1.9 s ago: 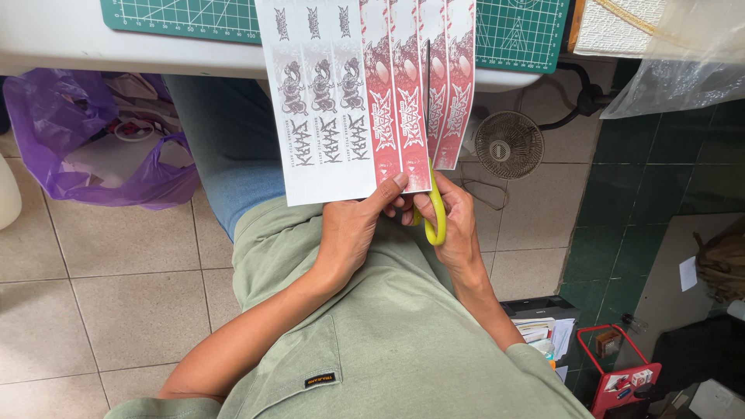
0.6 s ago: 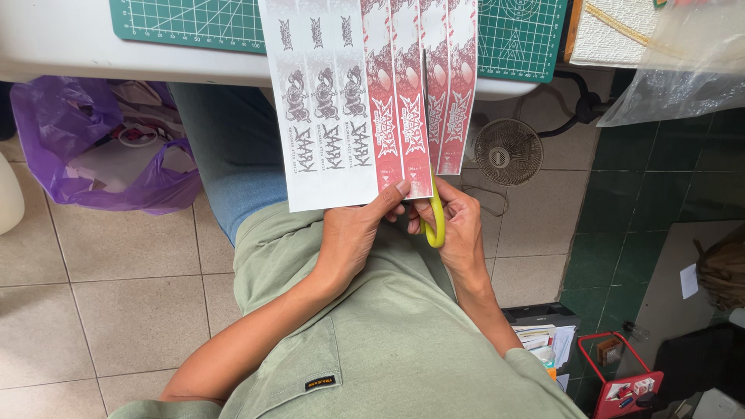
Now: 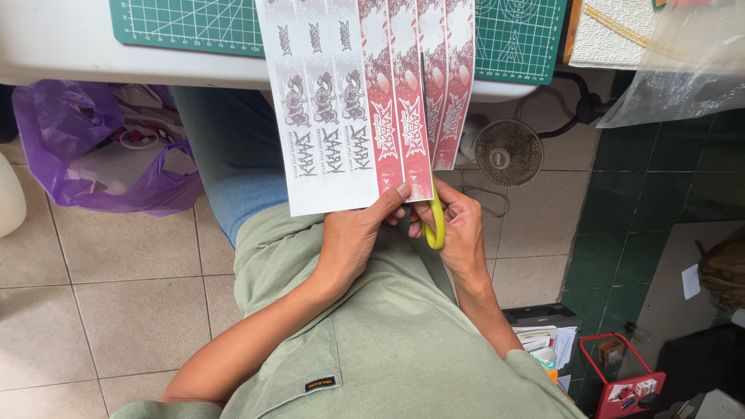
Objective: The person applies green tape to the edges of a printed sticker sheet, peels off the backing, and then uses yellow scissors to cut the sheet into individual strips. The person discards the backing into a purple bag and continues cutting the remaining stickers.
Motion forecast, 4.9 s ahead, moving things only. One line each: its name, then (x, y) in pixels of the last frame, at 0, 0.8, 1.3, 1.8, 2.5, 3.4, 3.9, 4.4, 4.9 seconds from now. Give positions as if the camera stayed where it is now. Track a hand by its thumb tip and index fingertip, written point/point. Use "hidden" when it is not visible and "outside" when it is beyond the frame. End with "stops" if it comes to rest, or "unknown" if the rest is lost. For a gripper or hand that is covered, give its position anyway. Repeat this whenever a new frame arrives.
yellow-handled scissors: (433, 179) (430, 173) (430, 172) (429, 174) (428, 171) (430, 161) (431, 164) (430, 155) (433, 139)
right hand: (416, 199)/(411, 177) (412, 196)/(410, 168) (412, 195)/(412, 167) (411, 193)/(409, 166) (410, 187)/(406, 162) (413, 174)/(406, 154) (413, 172)/(406, 153) (413, 166)/(407, 148) (416, 154)/(405, 136)

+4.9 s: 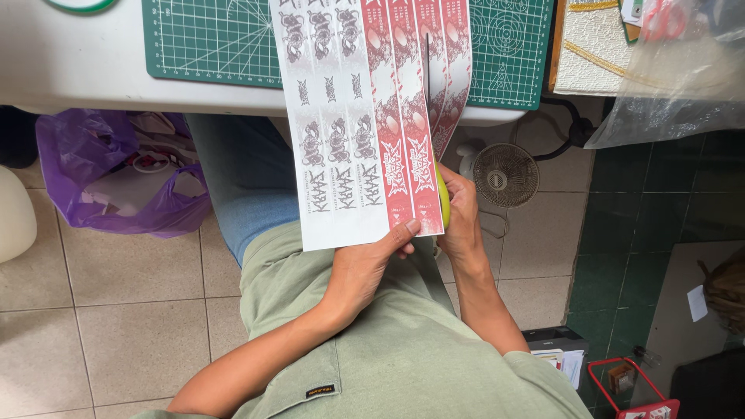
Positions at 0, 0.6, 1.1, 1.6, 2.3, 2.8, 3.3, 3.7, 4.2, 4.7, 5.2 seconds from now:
yellow-handled scissors: (438, 168) (435, 165) (434, 161) (432, 161) (430, 141) (430, 139) (431, 135) (432, 127) (431, 129) (431, 123) (433, 118)
right hand: (421, 184)/(409, 166) (420, 182)/(409, 163) (419, 179)/(411, 159) (418, 178)/(411, 156) (420, 171)/(416, 144) (419, 170)/(416, 143) (422, 167)/(417, 142) (420, 157)/(413, 139) (419, 159)/(412, 140) (419, 156)/(411, 136) (422, 147)/(411, 133)

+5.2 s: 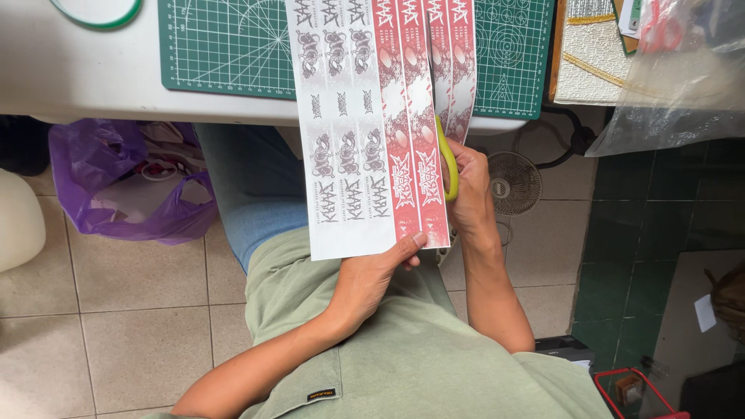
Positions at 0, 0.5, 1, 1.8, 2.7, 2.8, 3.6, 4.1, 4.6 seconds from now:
yellow-handled scissors: (439, 125) (436, 123) (435, 122) (437, 114) (434, 111) (434, 111) (437, 107) (438, 106) (443, 97)
right hand: (429, 154)/(417, 141) (426, 155)/(413, 136) (425, 153)/(412, 139) (426, 145)/(415, 129) (423, 144)/(413, 124) (423, 143)/(413, 124) (426, 139)/(416, 118) (422, 140)/(418, 116) (438, 128)/(425, 110)

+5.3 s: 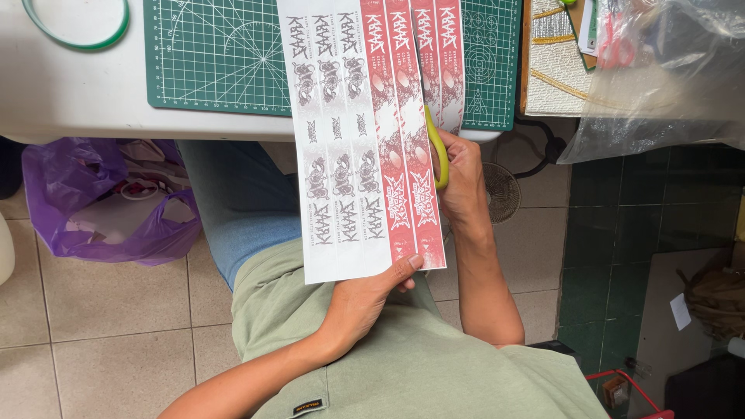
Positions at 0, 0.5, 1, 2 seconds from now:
right hand: (420, 146)/(409, 131) (430, 138)/(417, 124) (426, 138)/(415, 122) (431, 129)/(419, 120)

